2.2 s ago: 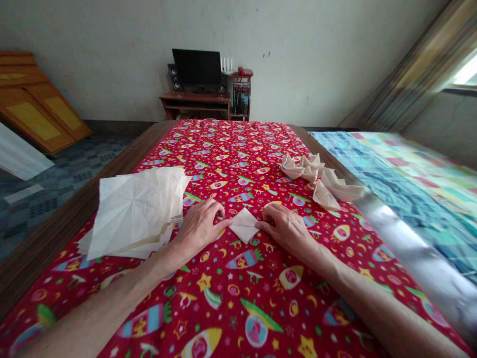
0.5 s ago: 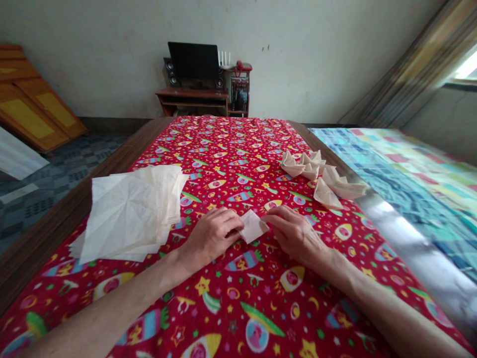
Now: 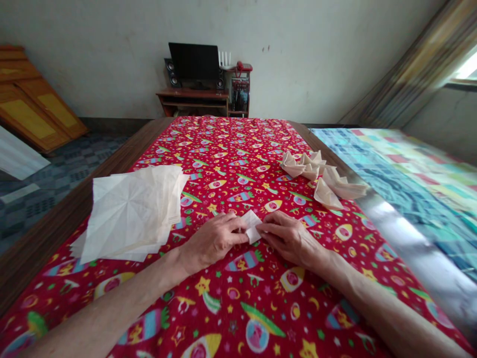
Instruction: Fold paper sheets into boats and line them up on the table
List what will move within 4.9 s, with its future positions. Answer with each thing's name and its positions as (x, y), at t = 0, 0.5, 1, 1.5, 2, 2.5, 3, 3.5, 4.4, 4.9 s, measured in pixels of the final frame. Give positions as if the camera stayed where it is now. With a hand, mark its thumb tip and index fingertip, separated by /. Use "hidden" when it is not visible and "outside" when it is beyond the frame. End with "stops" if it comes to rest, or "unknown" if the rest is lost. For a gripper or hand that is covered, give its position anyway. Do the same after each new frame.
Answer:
white folded paper boat: (251, 227) (250, 222) (249, 221) (253, 220) (251, 218) (251, 220) (248, 220) (246, 218) (244, 216) (247, 223)
left hand: (243, 237)/(248, 243) (240, 227)/(240, 230) (240, 220)/(233, 224) (245, 229)/(254, 217) (251, 245)/(259, 222) (240, 242)/(248, 226) (233, 227)/(237, 223) (236, 224)/(243, 218) (241, 221)/(247, 200) (240, 220)/(248, 213)
right hand: (265, 236)/(256, 233) (261, 231)/(258, 235) (261, 224)/(267, 231) (260, 223)/(269, 231) (260, 226)/(261, 230) (263, 226)/(261, 230) (260, 231)/(256, 228) (256, 226)/(253, 224) (252, 220)/(254, 226) (258, 220)/(256, 223)

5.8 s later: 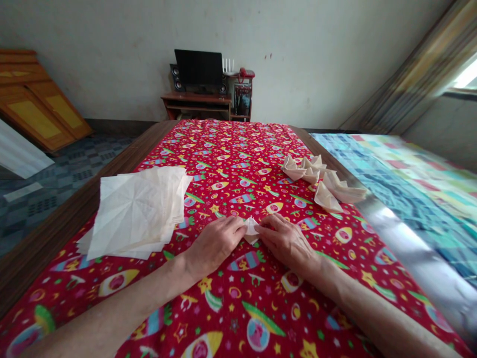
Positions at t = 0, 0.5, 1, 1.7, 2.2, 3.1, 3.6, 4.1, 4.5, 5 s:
white folded paper boat: (251, 230) (251, 231) (251, 230) (251, 233) (250, 232) (249, 232) (250, 221) (246, 220) (246, 222) (243, 224)
left hand: (243, 234)/(243, 235) (242, 225)/(238, 230) (245, 227)/(242, 230) (242, 229)/(239, 236) (242, 229)/(237, 234) (241, 229)/(235, 233) (250, 230)/(240, 231) (239, 217)/(239, 221) (244, 228)/(242, 229) (236, 223)/(238, 226)
right hand: (261, 233)/(257, 234) (261, 228)/(263, 235) (258, 227)/(260, 232) (258, 228)/(259, 234) (255, 226)/(260, 229) (249, 229)/(259, 227) (258, 226)/(263, 232) (250, 229)/(258, 234) (254, 228)/(251, 230) (253, 227)/(251, 229)

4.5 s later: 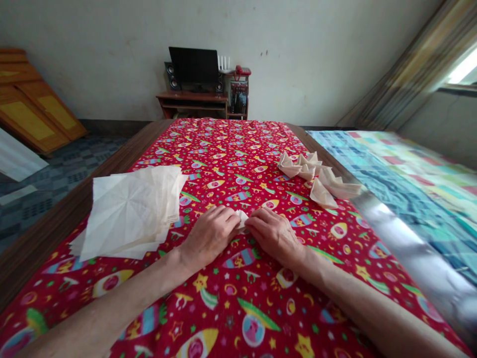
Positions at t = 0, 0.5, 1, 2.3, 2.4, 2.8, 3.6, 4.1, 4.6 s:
left hand: (239, 226)/(237, 227) (232, 222)/(233, 224) (232, 218)/(230, 223) (233, 219)/(225, 219) (234, 219)/(225, 219) (233, 218)/(226, 219) (234, 215)/(231, 220) (241, 219)/(241, 217) (230, 205)/(229, 208)
right hand: (250, 226)/(246, 228) (249, 225)/(247, 227) (246, 219)/(248, 225) (246, 220)/(252, 222) (245, 220)/(253, 222) (241, 219)/(251, 219) (249, 222)/(250, 227) (244, 217)/(245, 221) (254, 206)/(253, 211)

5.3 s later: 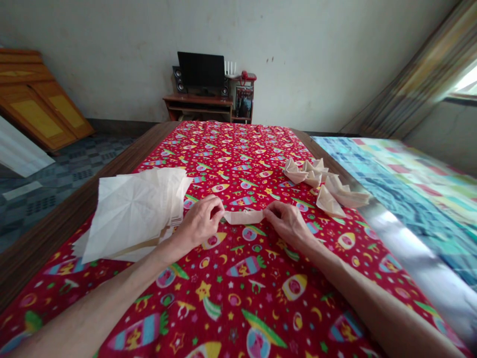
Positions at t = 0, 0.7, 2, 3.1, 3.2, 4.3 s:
white folded paper boat: (244, 217) (251, 219) (241, 220) (242, 218) (241, 225) (246, 240)
left hand: (222, 210)/(221, 215) (248, 242)/(257, 221) (226, 226)/(231, 220) (242, 223)/(241, 219) (239, 223)/(239, 224) (240, 232)/(249, 212)
right hand: (265, 211)/(266, 219) (264, 213)/(265, 219) (260, 235)/(250, 228) (250, 241)/(254, 245) (245, 249)/(251, 249) (252, 231)/(260, 242)

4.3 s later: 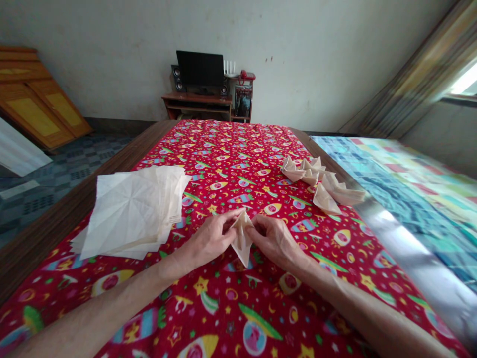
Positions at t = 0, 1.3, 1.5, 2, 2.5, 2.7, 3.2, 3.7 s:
white folded paper boat: (243, 237) (244, 226) (249, 224) (332, 185) (328, 193) (327, 193) (325, 196) (323, 198)
left hand: (237, 229)/(247, 209) (246, 221)/(246, 204) (246, 221)/(247, 205) (239, 224)/(245, 211) (238, 226)/(249, 223) (238, 226)/(249, 225) (239, 227)/(250, 226) (238, 228)/(250, 229)
right hand: (249, 227)/(257, 238) (254, 225)/(246, 222) (255, 224)/(249, 222) (342, 187)/(337, 186) (339, 195)/(334, 197) (336, 197)/(331, 199) (331, 198)/(327, 202) (326, 190)/(323, 193)

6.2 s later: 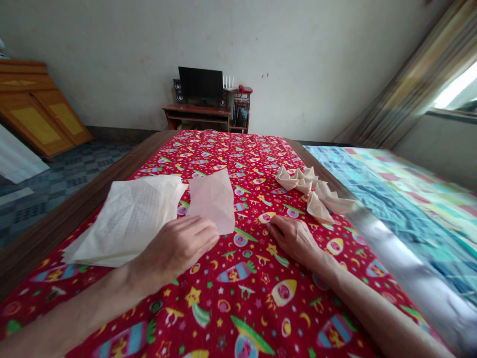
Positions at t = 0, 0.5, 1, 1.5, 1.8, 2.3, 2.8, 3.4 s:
creased white paper sheet: hidden (240, 214) (238, 221) (238, 236) (236, 222) (236, 220) stops
right hand: (269, 225)/(274, 232) (264, 242)/(257, 239) (267, 240)/(259, 237) (272, 249)/(261, 248) (265, 236)/(262, 240) (254, 218)/(266, 229) (254, 216)/(261, 227) (255, 216)/(262, 227)

